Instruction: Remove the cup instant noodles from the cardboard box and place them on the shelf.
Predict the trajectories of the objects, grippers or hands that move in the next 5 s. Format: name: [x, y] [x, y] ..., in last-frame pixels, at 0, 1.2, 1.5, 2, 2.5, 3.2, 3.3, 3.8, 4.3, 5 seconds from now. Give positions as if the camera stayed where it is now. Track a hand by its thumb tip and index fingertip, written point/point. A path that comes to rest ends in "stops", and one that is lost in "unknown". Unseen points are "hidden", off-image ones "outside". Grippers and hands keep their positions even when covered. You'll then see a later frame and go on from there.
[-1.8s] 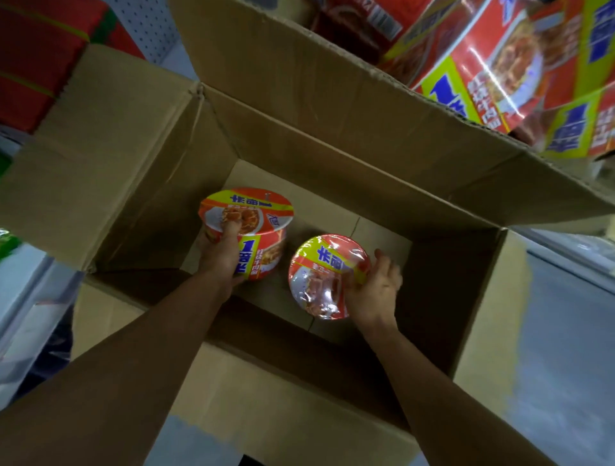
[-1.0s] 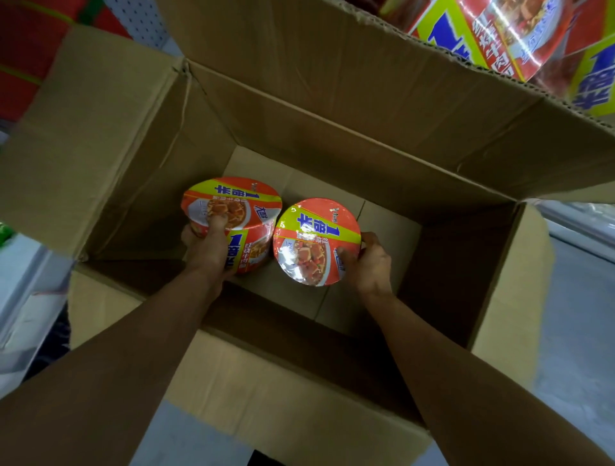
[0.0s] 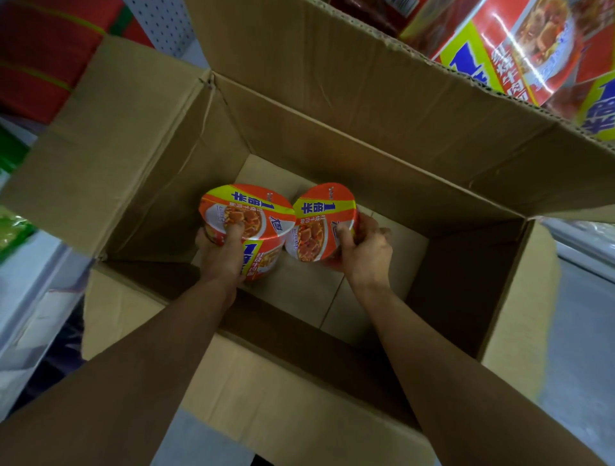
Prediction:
red instant noodle cup: [247, 229] [245, 220] [224, 214] [100, 248] outside hidden hidden hidden hidden hidden
red instant noodle cup: [323, 224] [328, 235] [331, 234] [292, 328] hidden hidden hidden hidden hidden hidden
left hand: [239, 219]/[206, 224] [232, 210]/[195, 210] [185, 210]/[150, 210] unknown
right hand: [342, 221]/[358, 209] [348, 232]/[372, 207] [363, 235]/[391, 194] [372, 309]/[453, 165] unknown

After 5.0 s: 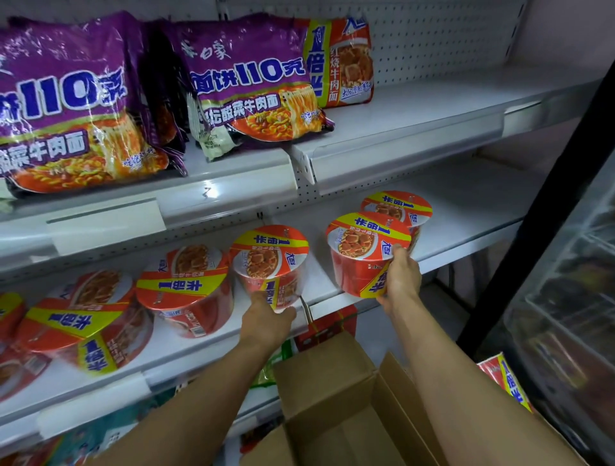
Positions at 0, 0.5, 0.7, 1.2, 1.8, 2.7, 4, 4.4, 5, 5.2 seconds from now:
red instant noodle cup: [366, 253] [358, 241] [351, 241] [343, 242] stops
left hand: [291, 306]/[269, 294] [313, 323]/[293, 299] [313, 325]/[296, 300] [319, 335]/[302, 311] [339, 411]/[322, 373] outside [471, 448]/[457, 465] [507, 457]/[471, 453] [553, 447]/[512, 455] [534, 444]/[495, 429]
right hand: [391, 245]/[387, 253] [383, 232]/[382, 241] [374, 232]/[377, 241] [371, 242]/[365, 252] [374, 431]/[400, 382] outside outside/[517, 444] outside/[543, 464] outside/[586, 465] outside

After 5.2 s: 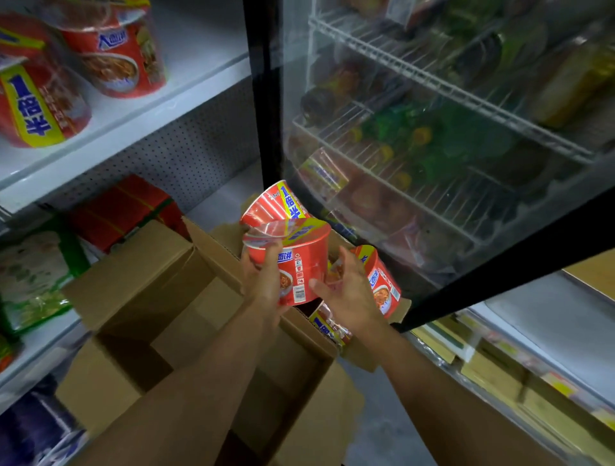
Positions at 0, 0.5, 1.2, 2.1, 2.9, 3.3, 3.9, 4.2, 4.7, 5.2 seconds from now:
red instant noodle cup: [289, 259] [296, 255] [268, 254] outside hidden hidden hidden hidden hidden hidden
red instant noodle cup: [373, 281] [359, 281] [333, 272] [98, 319] hidden hidden hidden hidden hidden hidden
left hand: [281, 242]/[264, 246] [295, 241]/[267, 236] [253, 248]/[225, 240] outside unknown
right hand: [308, 278]/[336, 245] [352, 274]/[390, 263] [343, 250]/[365, 247] [97, 284]/[137, 271] unknown

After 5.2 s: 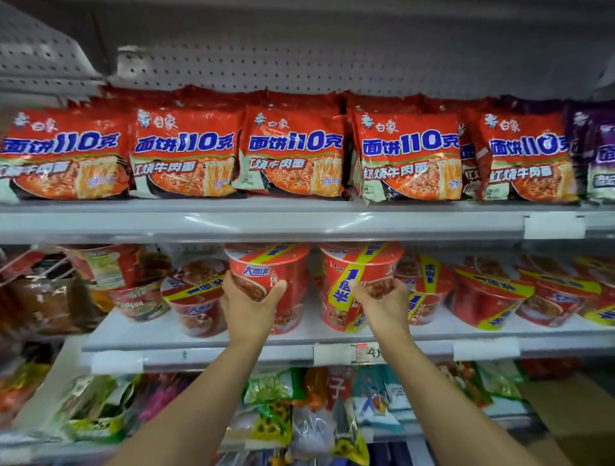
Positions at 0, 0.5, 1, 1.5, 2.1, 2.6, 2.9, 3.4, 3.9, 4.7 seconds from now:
red instant noodle cup: [359, 277] [353, 268] [352, 265] [352, 265] hidden hidden hidden hidden hidden hidden
left hand: [286, 281]/[233, 271] [281, 270]/[238, 258] [285, 318]/[265, 292] [379, 386]/[369, 350] outside outside outside outside outside outside
right hand: [350, 282]/[385, 279] [350, 268]/[380, 261] [349, 322]/[370, 290] [418, 397]/[434, 360] outside outside outside outside outside outside

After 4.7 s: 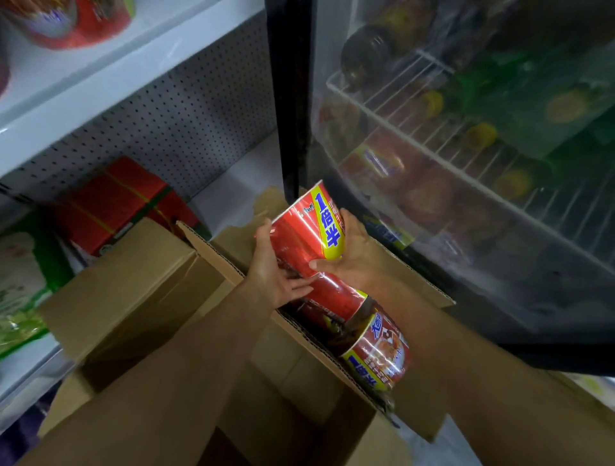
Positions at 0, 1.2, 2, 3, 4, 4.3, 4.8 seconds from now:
red instant noodle cup: [307, 231] [269, 278] stops
red instant noodle cup: [376, 352] [380, 343] [386, 363] [371, 301] [364, 288] [360, 283] [347, 278]
left hand: [273, 220]/[294, 243] [363, 354]/[340, 332] [383, 341]/[393, 314] [360, 290]/[373, 261] [270, 270]/[242, 301] [251, 249]/[260, 294] [271, 271]/[252, 301]
right hand: [307, 262]/[340, 208] [375, 368]/[400, 314] [373, 389]/[409, 318] [387, 292]/[394, 279] [382, 262]/[397, 273] [379, 260]/[398, 267] [358, 271]/[384, 258]

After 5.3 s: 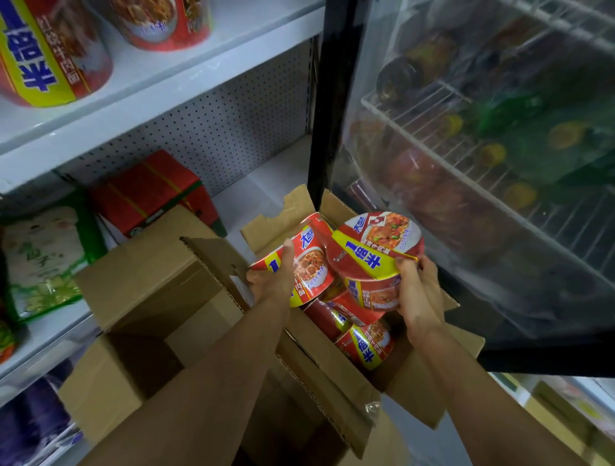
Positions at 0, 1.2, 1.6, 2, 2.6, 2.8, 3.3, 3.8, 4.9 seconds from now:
red instant noodle cup: [296, 264] [308, 270] [311, 268] [297, 258] [164, 307] [17, 403] hidden hidden hidden
red instant noodle cup: [375, 259] [396, 275] [396, 278] [394, 271] [337, 297] [278, 346] hidden hidden hidden
left hand: [286, 244]/[258, 271] [315, 251]/[272, 258] [317, 249]/[274, 253] [300, 244]/[255, 241] [123, 312]/[76, 279] outside unknown
right hand: [396, 254]/[409, 251] [419, 278]/[431, 269] [421, 274]/[428, 269] [421, 270]/[429, 265] [373, 302]/[385, 280] [317, 360]/[343, 310] unknown

